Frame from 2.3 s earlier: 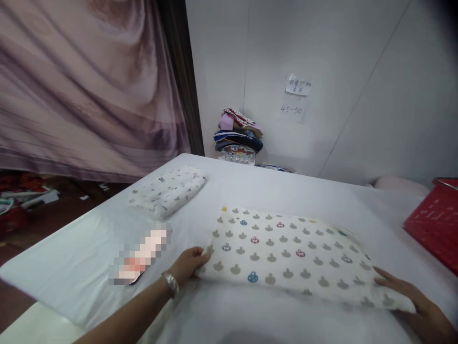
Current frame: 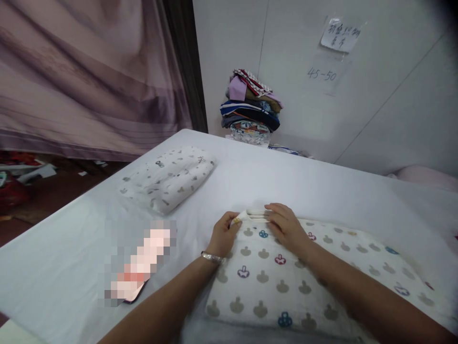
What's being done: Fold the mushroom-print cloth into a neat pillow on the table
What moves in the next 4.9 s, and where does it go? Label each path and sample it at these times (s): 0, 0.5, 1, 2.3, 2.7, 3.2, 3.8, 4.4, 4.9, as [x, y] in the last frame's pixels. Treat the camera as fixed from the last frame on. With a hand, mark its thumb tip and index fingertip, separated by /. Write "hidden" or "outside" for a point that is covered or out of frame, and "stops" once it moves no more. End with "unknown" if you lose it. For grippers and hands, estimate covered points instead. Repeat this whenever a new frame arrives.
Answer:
mushroom-print cloth: [308, 275] [308, 275] [307, 277] [302, 274] [300, 275] [300, 276] [300, 278] [296, 280] [297, 289]
left hand: [242, 223]/[240, 220] [243, 223]/[241, 220] [244, 224]/[243, 221] [244, 225]/[247, 224] [247, 222]/[247, 213] [243, 221]/[248, 222] [245, 223]/[249, 225] [248, 243]/[250, 238] [235, 269]/[237, 259]
right hand: [272, 222]/[265, 220] [261, 225]/[252, 217] [255, 220]/[251, 222] [246, 214]/[245, 214] [246, 211]/[247, 215] [243, 218]/[248, 219] [245, 214]/[248, 219] [247, 210]/[249, 213] [236, 216]/[242, 215]

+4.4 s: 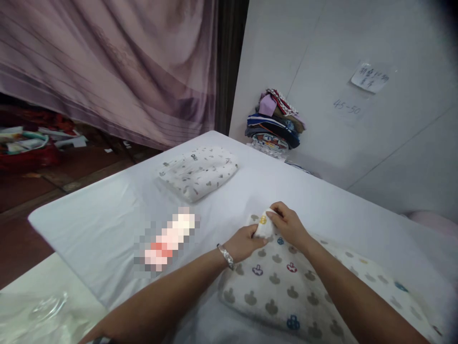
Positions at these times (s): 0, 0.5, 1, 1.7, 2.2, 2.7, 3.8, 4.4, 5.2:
mushroom-print cloth: [311, 283] [310, 292] [310, 293] [302, 289] [298, 288] [300, 290] [289, 267] [293, 264] [284, 261]
left hand: [267, 241]/[267, 239] [255, 262]/[254, 254] [245, 300]/[246, 279] [230, 302]/[232, 268] [227, 304]/[230, 273] [231, 297]/[227, 264] [241, 244]/[234, 220] [228, 244]/[235, 236] unknown
right hand: [270, 212]/[271, 215] [257, 216]/[261, 217] [253, 219]/[256, 220] [252, 218]/[251, 216] [250, 219]/[248, 212] [252, 217]/[255, 219] [254, 205]/[255, 196] [389, 308]/[389, 282] [365, 292]/[366, 270]

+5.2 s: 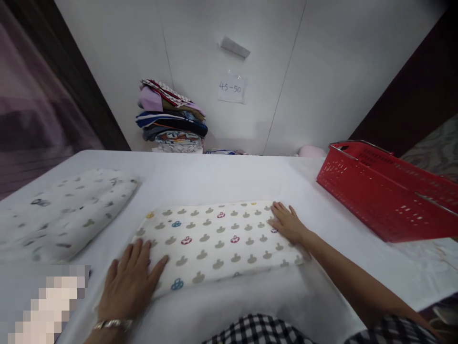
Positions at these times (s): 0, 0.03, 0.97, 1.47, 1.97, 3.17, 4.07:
right hand: [270, 223]/[270, 208] [270, 225]/[269, 209] [267, 224]/[271, 208] [266, 218]/[269, 205] [269, 217]/[271, 203] [266, 216]/[263, 206] [238, 211]/[236, 211]

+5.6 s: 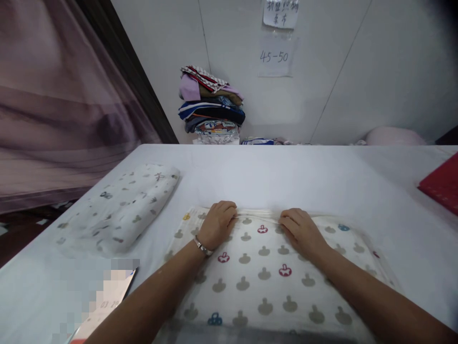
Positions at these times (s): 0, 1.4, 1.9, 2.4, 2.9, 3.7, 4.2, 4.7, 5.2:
right hand: [285, 224]/[278, 226] [281, 219]/[280, 222] [281, 219]/[283, 224] [282, 220]/[282, 225] [280, 221]/[275, 225] [281, 226]/[275, 227] [278, 216]/[274, 219] stops

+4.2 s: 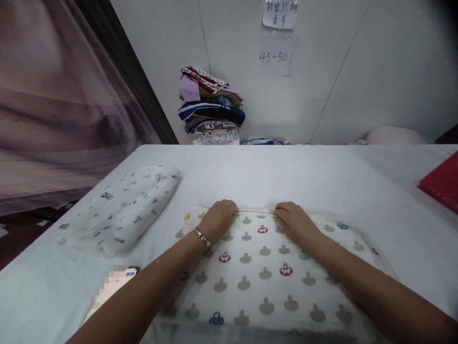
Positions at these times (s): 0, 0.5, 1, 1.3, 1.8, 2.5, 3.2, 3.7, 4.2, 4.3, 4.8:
mushroom-print cloth: [266, 269] [266, 269] [266, 269] [266, 268] [269, 269] [268, 268] [267, 270] [267, 267] [266, 269] [266, 269] [266, 258]
left hand: [238, 214]/[237, 217] [237, 218]/[239, 218] [236, 217]/[239, 217] [237, 212]/[239, 214] [235, 216]/[235, 215] [235, 219]/[227, 215] [231, 222]/[231, 216] [234, 218]/[229, 215] [235, 222]/[228, 216] [234, 222]/[227, 216] [235, 209]/[231, 205]
right hand: [279, 216]/[274, 218] [279, 218]/[273, 219] [280, 219]/[271, 218] [277, 215]/[271, 219] [276, 216]/[271, 221] [276, 217]/[272, 211] [277, 222]/[273, 221] [274, 214]/[272, 219] [276, 215]/[272, 216] [276, 216]/[272, 217] [275, 207]/[270, 207]

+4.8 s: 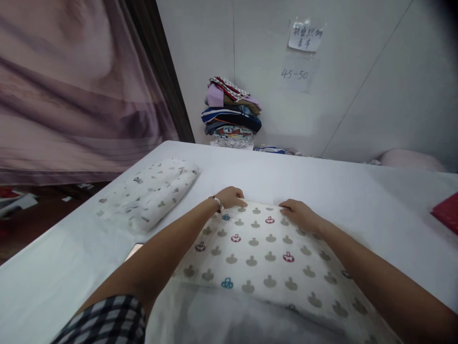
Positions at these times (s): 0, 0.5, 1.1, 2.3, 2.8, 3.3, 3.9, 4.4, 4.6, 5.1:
mushroom-print cloth: [270, 256] [270, 254] [271, 254] [271, 252] [268, 251] [264, 245] [265, 245] [270, 247] stops
left hand: [246, 207]/[243, 203] [234, 204]/[224, 203] [223, 200]/[217, 200] [210, 201]/[205, 205] [209, 200]/[202, 196] [229, 215]/[221, 199] stops
right hand: [283, 211]/[278, 210] [279, 209]/[276, 211] [274, 209]/[274, 212] [270, 209]/[271, 211] [269, 207]/[269, 209] [272, 207]/[275, 205] [360, 231]/[359, 225] [414, 324]/outside [411, 318]/[407, 335] [393, 307]/[399, 319]

